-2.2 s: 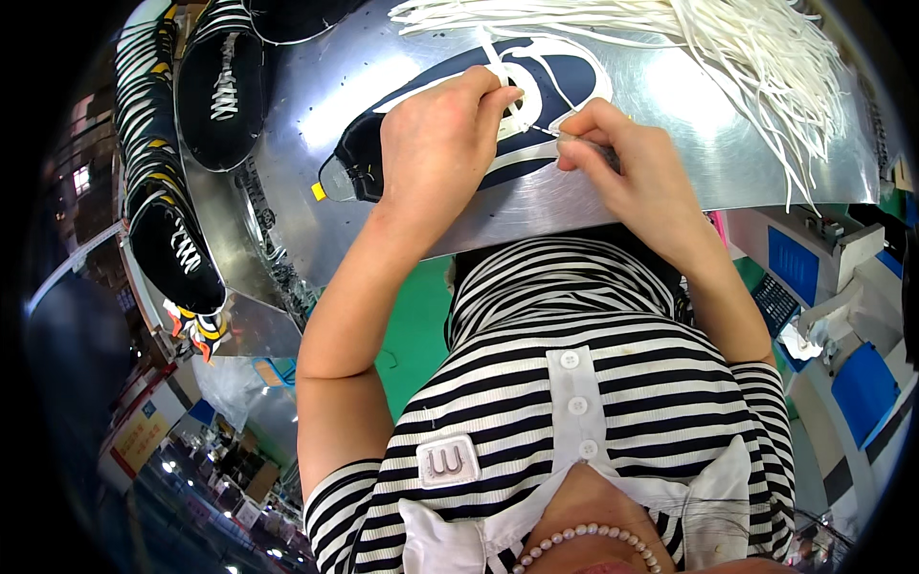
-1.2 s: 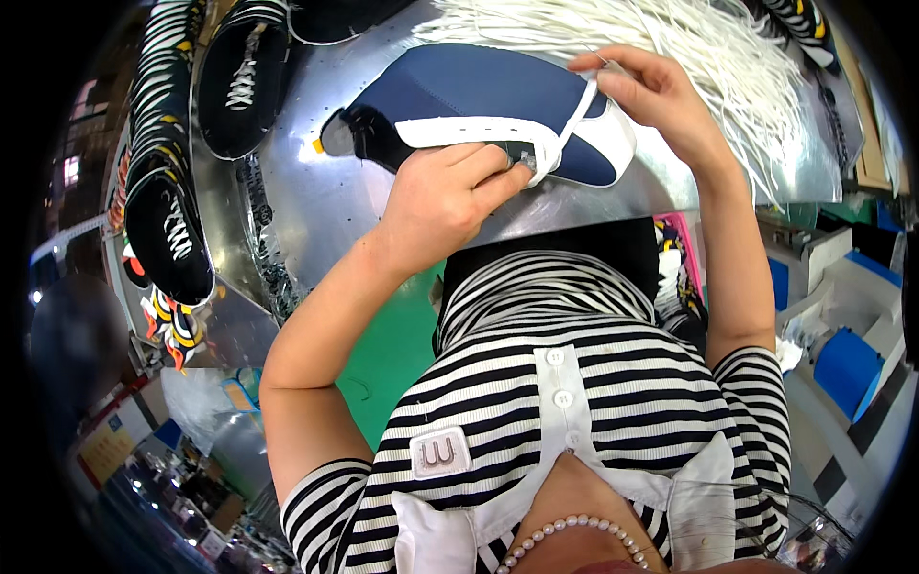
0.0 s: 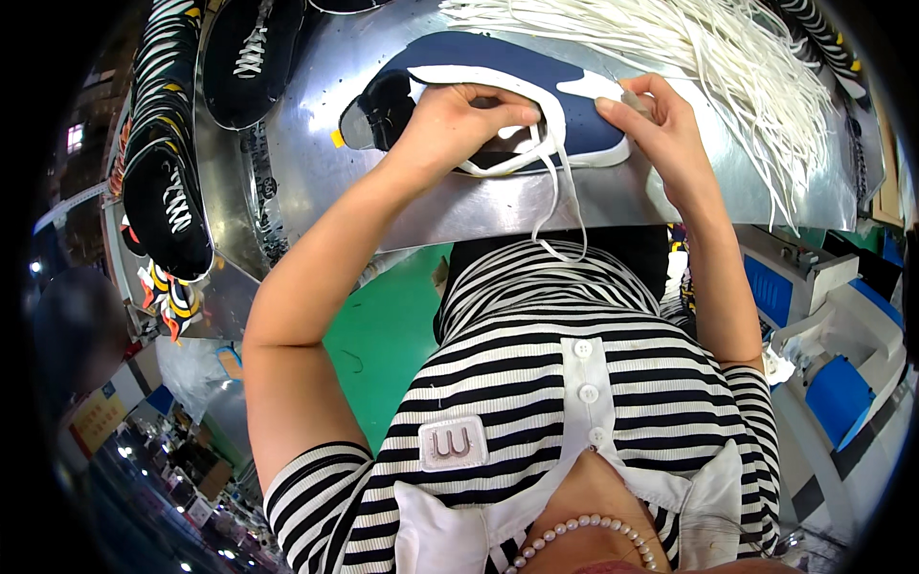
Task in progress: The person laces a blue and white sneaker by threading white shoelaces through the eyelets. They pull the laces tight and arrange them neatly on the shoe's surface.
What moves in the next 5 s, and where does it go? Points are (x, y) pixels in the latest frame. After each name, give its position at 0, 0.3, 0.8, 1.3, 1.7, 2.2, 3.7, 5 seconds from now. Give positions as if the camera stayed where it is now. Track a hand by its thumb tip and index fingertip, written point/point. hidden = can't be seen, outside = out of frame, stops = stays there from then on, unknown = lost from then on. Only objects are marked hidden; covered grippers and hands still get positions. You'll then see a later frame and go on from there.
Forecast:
blue and white sneaker upper: (485, 103) (529, 111) (545, 102) (536, 104) (529, 107) (568, 103) (546, 114) (547, 117)
white shoelace: (553, 165) (478, 97) (503, 82) (554, 120) (397, 105) (608, 118) (597, 162) (577, 128)
lacing hook tool with gray handle: (640, 105) (684, 117) (687, 127) (656, 101) (639, 69) (699, 116) hidden (613, 162)
left hand: (524, 107)/(522, 108) (304, 98)/(302, 90) (372, 54)/(377, 52) (506, 95)/(507, 93) (172, 178)/(168, 178) (597, 85)/(589, 72) (579, 115)/(578, 128) (563, 145)/(538, 119)
right hand: (601, 99)/(612, 93) (661, 112)/(659, 107) (660, 120)/(676, 107) (627, 104)/(624, 109) (620, 72)/(630, 69) (669, 121)/(656, 102) (583, 115)/(591, 114) (610, 161)/(612, 153)

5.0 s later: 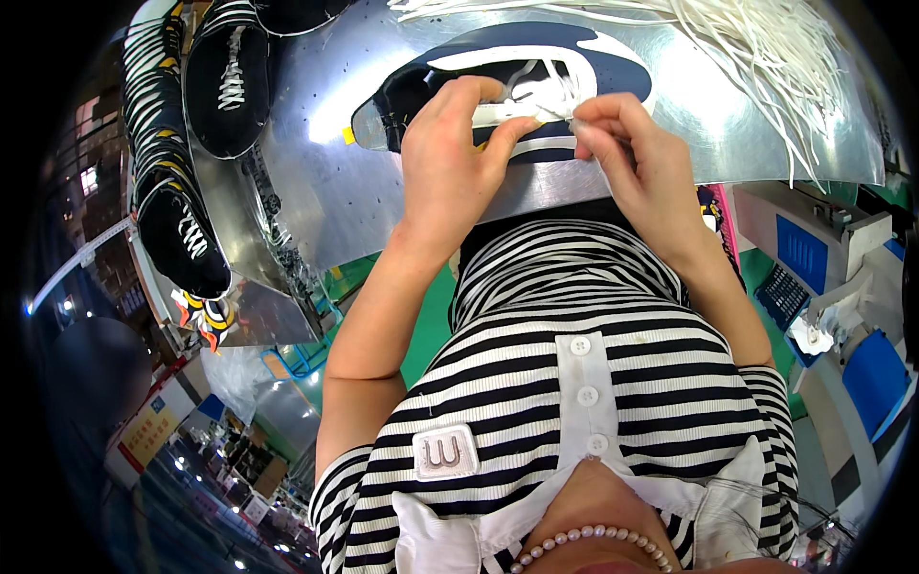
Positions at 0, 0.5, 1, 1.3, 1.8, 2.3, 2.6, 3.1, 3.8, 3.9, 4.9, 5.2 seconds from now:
blue and white sneaker upper: (500, 93) (492, 92) (488, 110) (495, 112) (486, 128) (495, 140) (499, 137) (501, 130) (510, 129) (514, 125) (506, 67) (500, 74)
white shoelace: (543, 98) (530, 86) (554, 138) (552, 112) (552, 136) (539, 141) (568, 121) (558, 142) (577, 145) (578, 142) (561, 100) (563, 80)
lacing hook tool with gray handle: (586, 128) (569, 119) (554, 112) (572, 108) (611, 100) (577, 131) (614, 116) (590, 136) (636, 126) (627, 123) (563, 257) (625, 104)
left hand: (531, 118)/(498, 96) (540, 137)/(518, 121) (540, 159)/(521, 156) (537, 165)/(519, 143) (508, 118)/(475, 73) (508, 128)/(479, 88) (496, 109)/(497, 91) (536, 125)/(506, 90) (530, 131)/(514, 77) (533, 131)/(516, 78) (524, 111)/(511, 90) (540, 124)/(530, 103)
right hand: (580, 128)/(584, 118) (543, 122)/(553, 115) (550, 119)/(538, 102) (611, 2)/outside (569, 113)/(556, 91) (539, 158)/(543, 122) (554, 136)/(569, 102) (564, 143)/(577, 118) (591, 118)/(592, 97) (593, 120)/(595, 102) (589, 237)/(590, 233) (584, 112)/(588, 112)

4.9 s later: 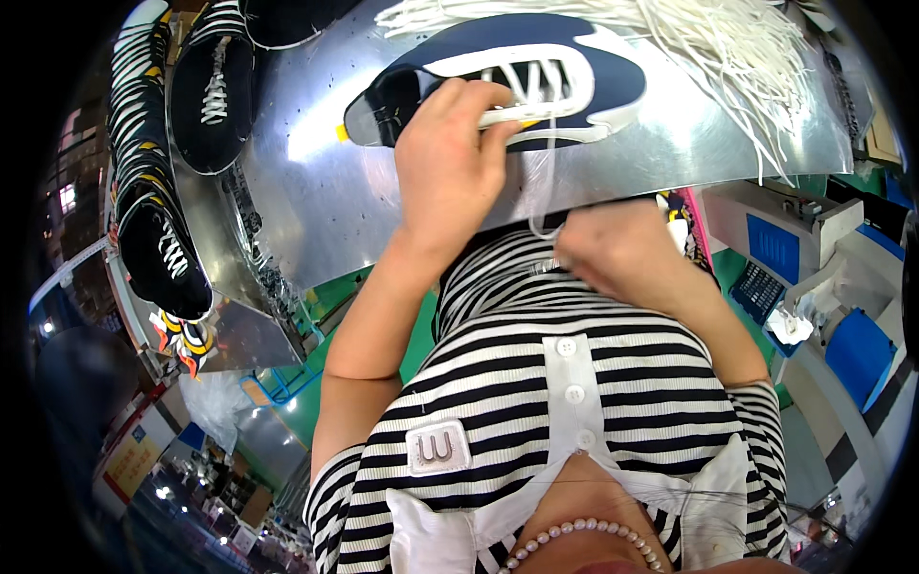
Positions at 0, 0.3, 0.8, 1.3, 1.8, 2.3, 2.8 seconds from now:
blue and white sneaker upper: (495, 83) (491, 88) (492, 102) (488, 107) (503, 104) (509, 109) (514, 106)
white shoelace: (543, 115) (546, 96) (551, 98) (549, 92) (562, 92) (567, 99) (578, 102)
lacing hook tool with gray handle: (549, 264) (603, 117) (601, 120) (589, 74) (605, 77) (612, 73) (623, 149)
left hand: (509, 126)/(497, 105) (526, 137)/(517, 117) (515, 129)/(513, 100) (532, 130)/(511, 111) (553, 145)/(536, 119) (556, 132)/(527, 125) (562, 130)/(530, 121)
right hand: (572, 243)/(573, 239) (565, 125)/(569, 126) (567, 130)/(563, 112) (565, 76)/(567, 44) (574, 80)/(576, 43) (591, 74)/(605, 46) (603, 149)/(617, 127)

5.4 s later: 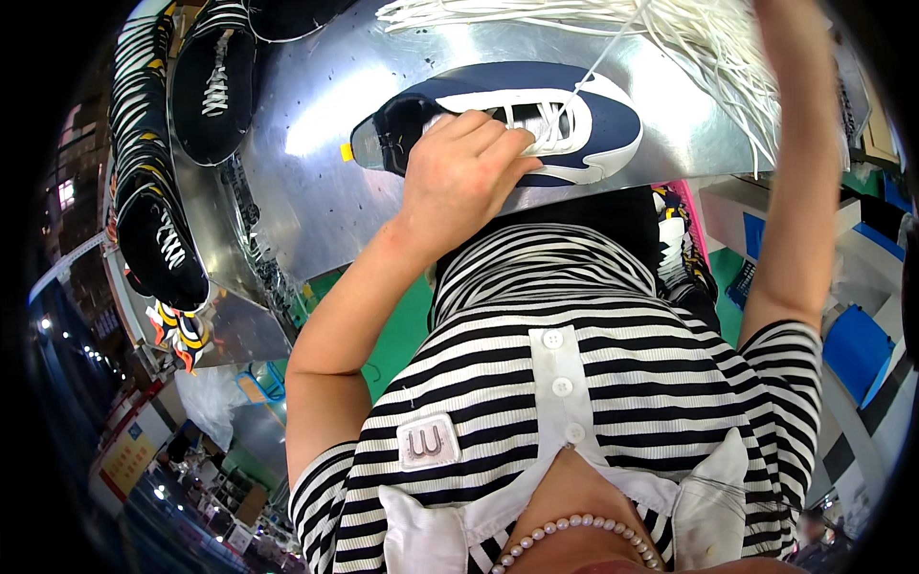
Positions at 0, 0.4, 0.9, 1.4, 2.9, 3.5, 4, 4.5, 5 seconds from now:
blue and white sneaker upper: (495, 126) (464, 133) (466, 132) (473, 128) (487, 100) (471, 92) (477, 98) (479, 98) (483, 110)
white shoelace: hidden (509, 124) (517, 135) (499, 159) (506, 96) (507, 83) (506, 80) (518, 80) (520, 85)
lacing hook tool with gray handle: hidden (526, 67) (569, 108) hidden (531, 213) (604, 135) (550, 85) (563, 133) (534, 127)
left hand: (532, 161)/(527, 137) (481, 115)/(443, 91) (491, 122)/(454, 98) (478, 124)/(463, 100) (477, 64)/(452, 57) (479, 147)/(449, 97) (504, 129)/(479, 104) (506, 122)/(481, 99) (515, 135)/(506, 110)

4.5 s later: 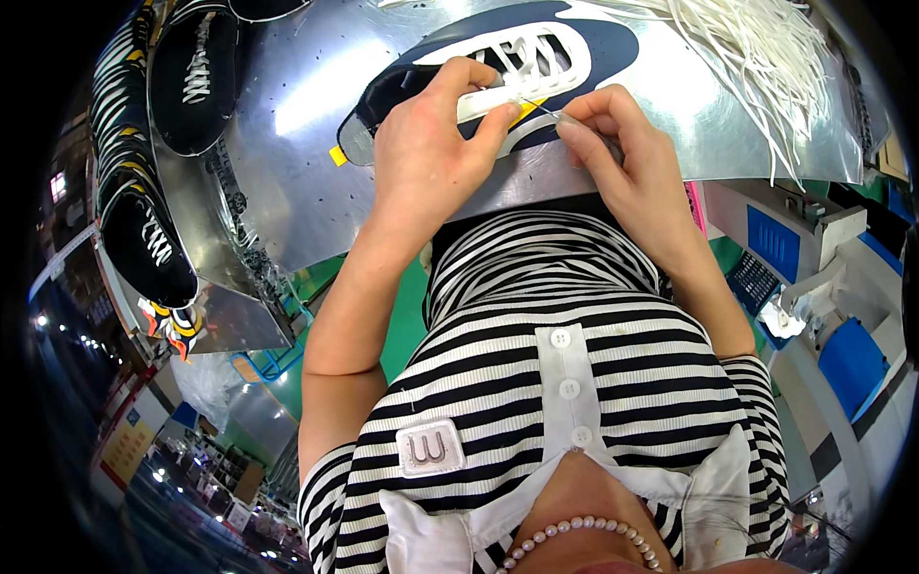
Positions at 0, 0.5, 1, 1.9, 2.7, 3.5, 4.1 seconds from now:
blue and white sneaker upper: (485, 83) (491, 97) (491, 91) (500, 122) (327, 115) (200, 71) (200, 71)
white shoelace: (528, 63) (532, 69) (531, 68) (550, 115) (424, 101) (200, 74) (200, 74)
lacing hook tool with gray handle: (577, 126) (545, 116) (570, 129) (582, 39) (542, 34) outside (472, 57)
blue and white sneaker upper: hidden hidden hidden hidden outside outside (331, 17)
left hand: (513, 110)/(485, 83) (523, 125)/(514, 97) (522, 119)/(498, 93) (522, 179)/(495, 177) (269, 141)/(277, 116) unknown
right hand: (563, 128)/(575, 122) (548, 115)/(556, 112) (566, 128)/(572, 131) (573, 46)/(573, 33) (505, 36)/(504, 38) outside (437, 86)/(430, 78)

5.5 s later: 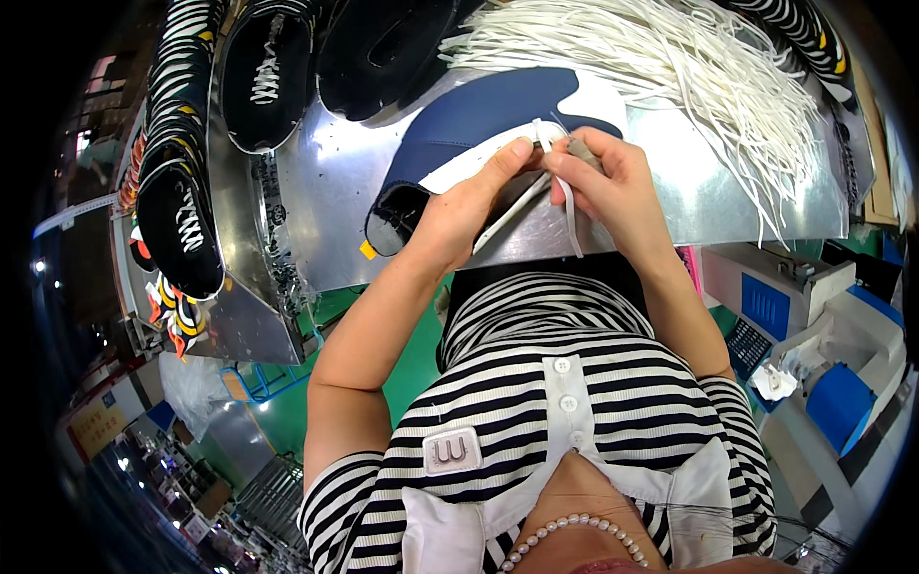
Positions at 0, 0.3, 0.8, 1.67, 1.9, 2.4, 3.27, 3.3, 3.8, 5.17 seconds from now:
lacing hook tool with gray handle: (580, 151) (573, 166) (591, 181) (626, 92) (597, 176) (649, 251) (604, 116) (607, 125) (580, 167) (573, 167)
blue and white sneaker upper: (488, 151) (486, 160) (490, 167) (487, 148) (480, 149) (499, 136) (504, 155) (504, 154) (501, 149) (505, 161)
white shoelace: (569, 201) (563, 210) (550, 206) (556, 188) (554, 189) (608, 202) (560, 113) (559, 108) (552, 108) (556, 122)
left hand: (518, 141)/(542, 149) (530, 154)/(532, 151) (535, 168)/(537, 159) (520, 180)/(517, 160) (511, 185)/(503, 165) (519, 165)/(504, 141) (540, 138)/(532, 137) (540, 138)/(531, 137) (540, 145)/(527, 137) (537, 171)/(533, 144)
right hand: (554, 157)/(548, 168) (544, 173)/(545, 180) (576, 178)/(577, 169) (588, 96)/(599, 75) (566, 171)/(567, 166) (624, 262)/(621, 253) (598, 114)/(595, 98) (597, 127)/(595, 115) (576, 166)/(581, 165) (580, 172)/(592, 170)

